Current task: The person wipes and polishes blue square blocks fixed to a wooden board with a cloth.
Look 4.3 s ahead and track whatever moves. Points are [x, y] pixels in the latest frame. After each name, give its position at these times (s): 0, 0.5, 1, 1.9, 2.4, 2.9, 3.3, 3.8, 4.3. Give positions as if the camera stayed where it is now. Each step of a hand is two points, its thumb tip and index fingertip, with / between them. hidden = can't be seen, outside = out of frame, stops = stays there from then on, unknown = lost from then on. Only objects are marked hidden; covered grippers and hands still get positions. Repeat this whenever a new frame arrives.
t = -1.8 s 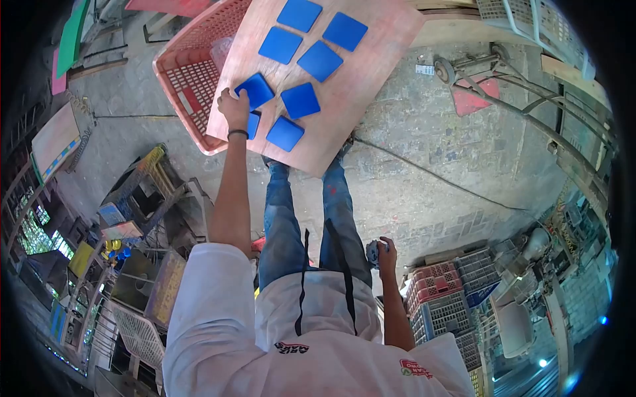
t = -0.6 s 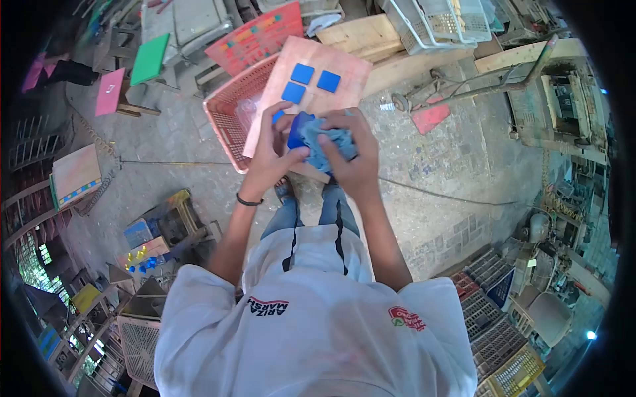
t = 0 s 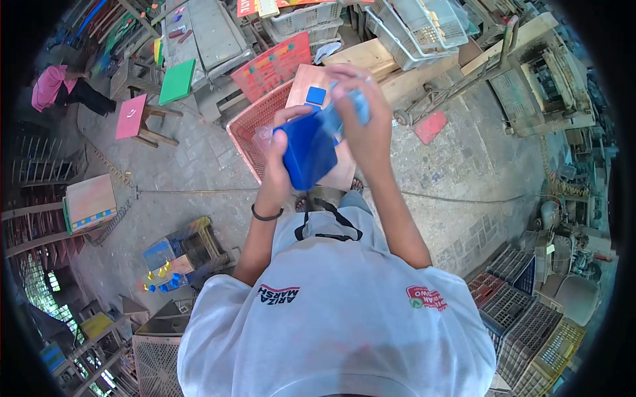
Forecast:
light blue cloth: [347, 109] [289, 128] [254, 148] [324, 115] [308, 119] [367, 162] [408, 264] [407, 238] [399, 213]
blue square block: [309, 149] [282, 146] [290, 117] [261, 135] [272, 132] [319, 145] [333, 118] stops
left hand: [285, 134]/[309, 111] [254, 134]/[266, 116] [250, 122]/[264, 104] [227, 122]/[260, 104] [243, 122]/[267, 109] [303, 124]/[329, 126] [322, 108]/[327, 113] [320, 111]/[310, 103] [326, 113]/[312, 97]
right hand: [335, 99]/[327, 89] [282, 120]/[279, 110] [260, 140]/[250, 125] [310, 114]/[309, 103] [302, 116]/[302, 107] [373, 158]/[374, 153] [407, 254]/[407, 257] [406, 231]/[405, 235] [399, 205]/[397, 208]

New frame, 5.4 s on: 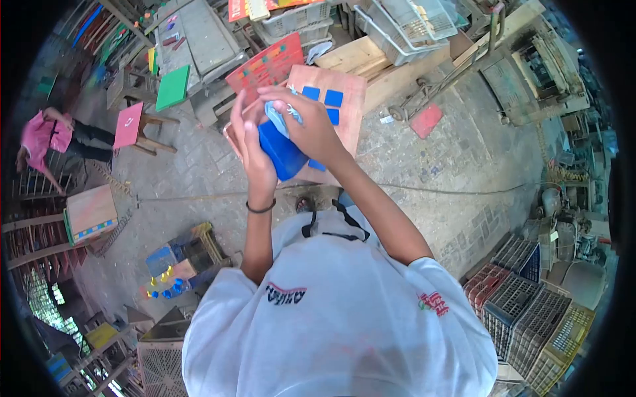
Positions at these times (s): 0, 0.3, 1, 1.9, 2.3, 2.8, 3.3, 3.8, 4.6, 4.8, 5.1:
light blue cloth: [279, 116] [268, 126] [276, 117] [370, 172] [411, 209] [403, 212] [408, 206] [378, 78] [317, 60] [275, 83] [299, 68]
blue square block: [334, 98] [334, 98] [334, 98] [334, 98] [334, 98] [334, 98] [339, 91] [328, 72] [294, 96] [307, 76] [277, 95]
blue square block: [281, 150] [279, 154] [257, 126] [291, 120] [304, 112] [304, 116] stops
left hand: [253, 120]/[250, 93] [243, 109]/[231, 83] [221, 110]/[225, 87] [274, 102]/[293, 103] [299, 107]/[299, 109] [308, 104]/[299, 103] [344, 96]/[331, 83] [315, 57]/[302, 47] [252, 63]/[272, 38] [255, 68]/[271, 52] [240, 74]/[263, 57]
right hand: [278, 107]/[268, 98] [270, 112]/[260, 97] [273, 108]/[263, 96] [369, 165]/[369, 165] [410, 200]/[407, 203] [403, 205]/[400, 208] [408, 196]/[405, 200] [383, 71]/[381, 69] [315, 50]/[311, 45] [278, 67]/[268, 55] [300, 57]/[292, 47]

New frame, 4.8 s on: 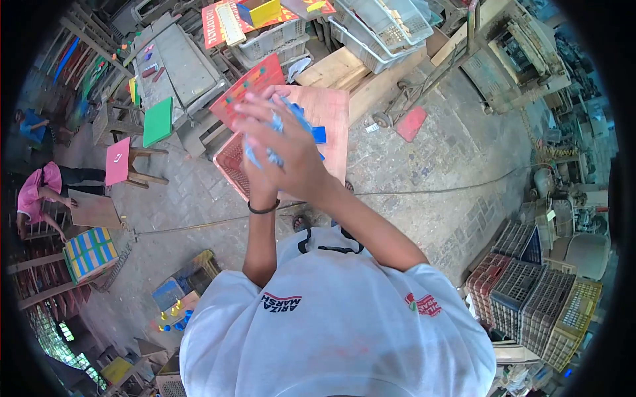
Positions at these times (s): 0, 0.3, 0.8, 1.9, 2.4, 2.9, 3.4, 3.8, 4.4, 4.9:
light blue cloth: [266, 139] [288, 115] [263, 141] [372, 122] [399, 208] [401, 201] [397, 165] [346, 59] [274, 159] [273, 148]
blue square block: [295, 115] [295, 115] [295, 115] [295, 115] [295, 115] [295, 112] [303, 108] [307, 77] [262, 137] [284, 162]
blue square block: [295, 119] [268, 142] [262, 120] [283, 104] [314, 115] stops
left hand: [243, 119]/[255, 95] [228, 125]/[249, 102] [222, 126]/[241, 108] [265, 92]/[286, 88] [310, 108]/[305, 110] [302, 114]/[290, 105] [310, 107]/[294, 98] [293, 71]/[283, 66] [249, 146]/[252, 118] [249, 143]/[259, 113]
right hand: [268, 123]/[255, 108] [287, 104]/[278, 92] [252, 145]/[237, 128] [375, 118]/[376, 119] [400, 199]/[402, 204] [402, 192]/[403, 197] [396, 162]/[396, 160] [339, 58]/[333, 53] [274, 151]/[258, 147] [268, 117]/[262, 120]

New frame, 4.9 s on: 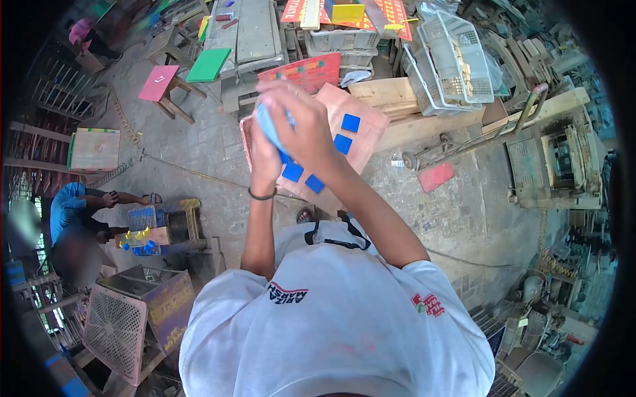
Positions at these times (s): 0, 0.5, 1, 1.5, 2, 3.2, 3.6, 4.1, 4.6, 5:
light blue cloth: [271, 124] [297, 91] [320, 100] [274, 123] [298, 110] [311, 111] [291, 158] [325, 116] [358, 109] [377, 156]
blue square block: [281, 144] [279, 134] [278, 105] [263, 108] [280, 125] [273, 113] [256, 114] [266, 131] [281, 154] [293, 136]
left hand: [254, 112]/[279, 92] [238, 116]/[268, 104] [237, 95]/[272, 79] [243, 99]/[271, 94] [249, 104]/[274, 96] [260, 92]/[272, 98] [232, 98]/[259, 98] [245, 106]/[278, 101] [263, 141]/[283, 109] [279, 107]/[301, 98]
right hand: [278, 96]/[273, 97] [294, 80]/[296, 80] [318, 82]/[321, 85] [276, 95]/[281, 97] [293, 89]/[294, 90] [306, 104]/[305, 89] [292, 139]/[289, 129] [319, 111]/[320, 105] [350, 104]/[349, 94] [378, 150]/[376, 151]

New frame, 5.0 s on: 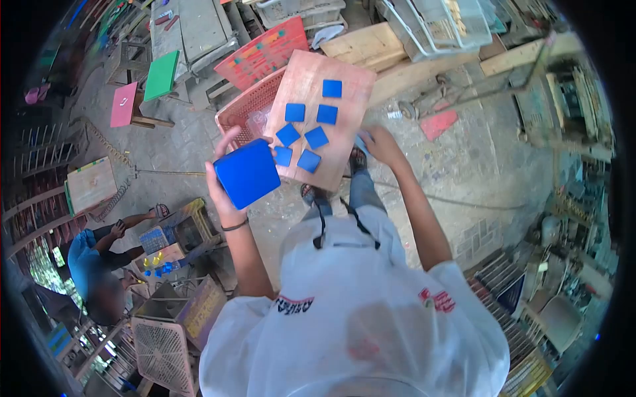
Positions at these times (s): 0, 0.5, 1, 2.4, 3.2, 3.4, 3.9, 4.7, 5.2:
light blue cloth: [362, 144] [397, 172] [375, 86] [450, 248] [517, 319] [531, 306] [555, 288] [589, 244] [604, 216]
plywood board: [316, 118] [316, 118] [316, 118] [380, 191] [538, 255] [554, 246] [574, 236] [597, 206] [605, 184]
blue square block: [247, 174] [301, 92] [304, 91] [415, 170] [545, 271] [557, 268] [575, 263] [599, 225] [608, 194]
blue square block: [332, 88] [332, 88] [332, 88] [425, 215] [534, 289] [549, 280] [573, 266] [599, 227] [606, 201]
blue square block: [295, 112] [295, 112] [295, 112] [386, 161] [556, 251] [566, 248] [580, 246] [602, 212] [609, 183]
blue square block: [327, 114] [327, 114] [327, 114] [397, 223] [546, 273] [561, 261] [580, 247] [602, 213] [609, 190]
blue square block: [288, 135] [288, 135] [288, 135] [339, 151] [556, 225] [566, 224] [578, 229] [599, 201] [607, 172]
blue square block: [316, 138] [316, 138] [316, 138] [346, 209] [546, 244] [560, 234] [576, 230] [598, 200] [607, 178]
blue square block: [282, 156] [282, 156] [282, 156] [307, 151] [565, 212] [574, 207] [582, 213] [601, 189] [609, 164]
blue square block: [309, 161] [309, 161] [309, 161] [296, 206] [548, 215] [561, 205] [574, 206] [596, 184] [605, 165]
left hand: [213, 163]/[242, 125] [293, 83]/[296, 83] [271, 118]/[267, 120] [270, 180]/[276, 193] [555, 196]/[554, 200] [572, 196]/[570, 199] [589, 201]/[586, 199] [605, 180]/[604, 180] [607, 158]/[607, 159]
right hand: [362, 137]/[360, 136] [398, 163]/[395, 168] [371, 80]/[373, 84] [462, 244]/[456, 248] [523, 320]/[518, 321] [536, 308]/[530, 310] [559, 291]/[554, 291] [592, 247]/[589, 248] [605, 217]/[603, 218]

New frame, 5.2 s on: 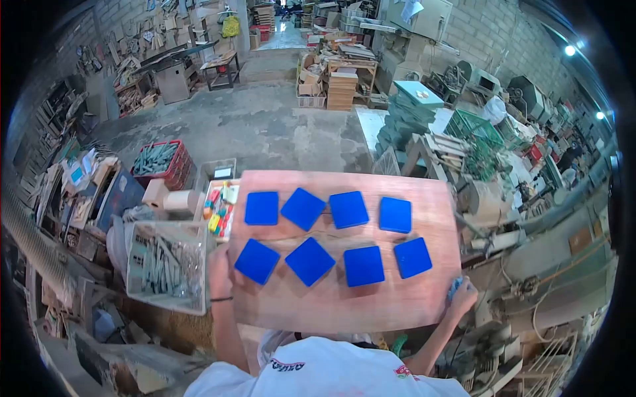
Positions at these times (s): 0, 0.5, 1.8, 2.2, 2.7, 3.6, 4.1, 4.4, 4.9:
light blue cloth: [455, 289] [371, 118] [305, 35] [297, 22] [295, 11] outside outside outside outside
plywood board: [344, 251] [294, 102] [271, 33] [269, 21] [271, 10] outside outside outside outside
blue square block: [396, 214] [316, 83] [282, 26] [277, 15] [278, 6] outside outside outside outside
blue square block: [412, 257] [331, 97] [287, 29] [281, 17] [282, 7] outside outside outside outside
blue square block: [349, 209] [291, 85] [272, 28] [268, 17] [271, 8] outside outside outside outside
blue square block: [364, 266] [305, 106] [276, 33] [272, 21] [274, 10] outside outside outside outside
blue square block: [303, 208] [268, 88] [262, 29] [260, 18] [264, 9] outside outside outside outside
blue square block: [310, 261] [275, 109] [263, 34] [262, 22] [266, 11] outside outside outside outside
blue square block: [261, 208] [247, 90] [253, 29] [253, 18] [257, 9] outside outside outside outside
blue square block: [257, 261] [247, 112] [251, 35] [252, 22] [257, 12] outside outside outside outside
left hand: [227, 244]/[233, 250] [226, 115]/[228, 117] [242, 36]/[243, 37] [245, 24]/[246, 24] [251, 13]/[252, 13] outside outside outside outside
right hand: [467, 276]/[461, 285] [375, 109]/[377, 116] [305, 32]/[308, 35] [298, 20]/[299, 22] [296, 9]/[297, 11] outside outside outside outside

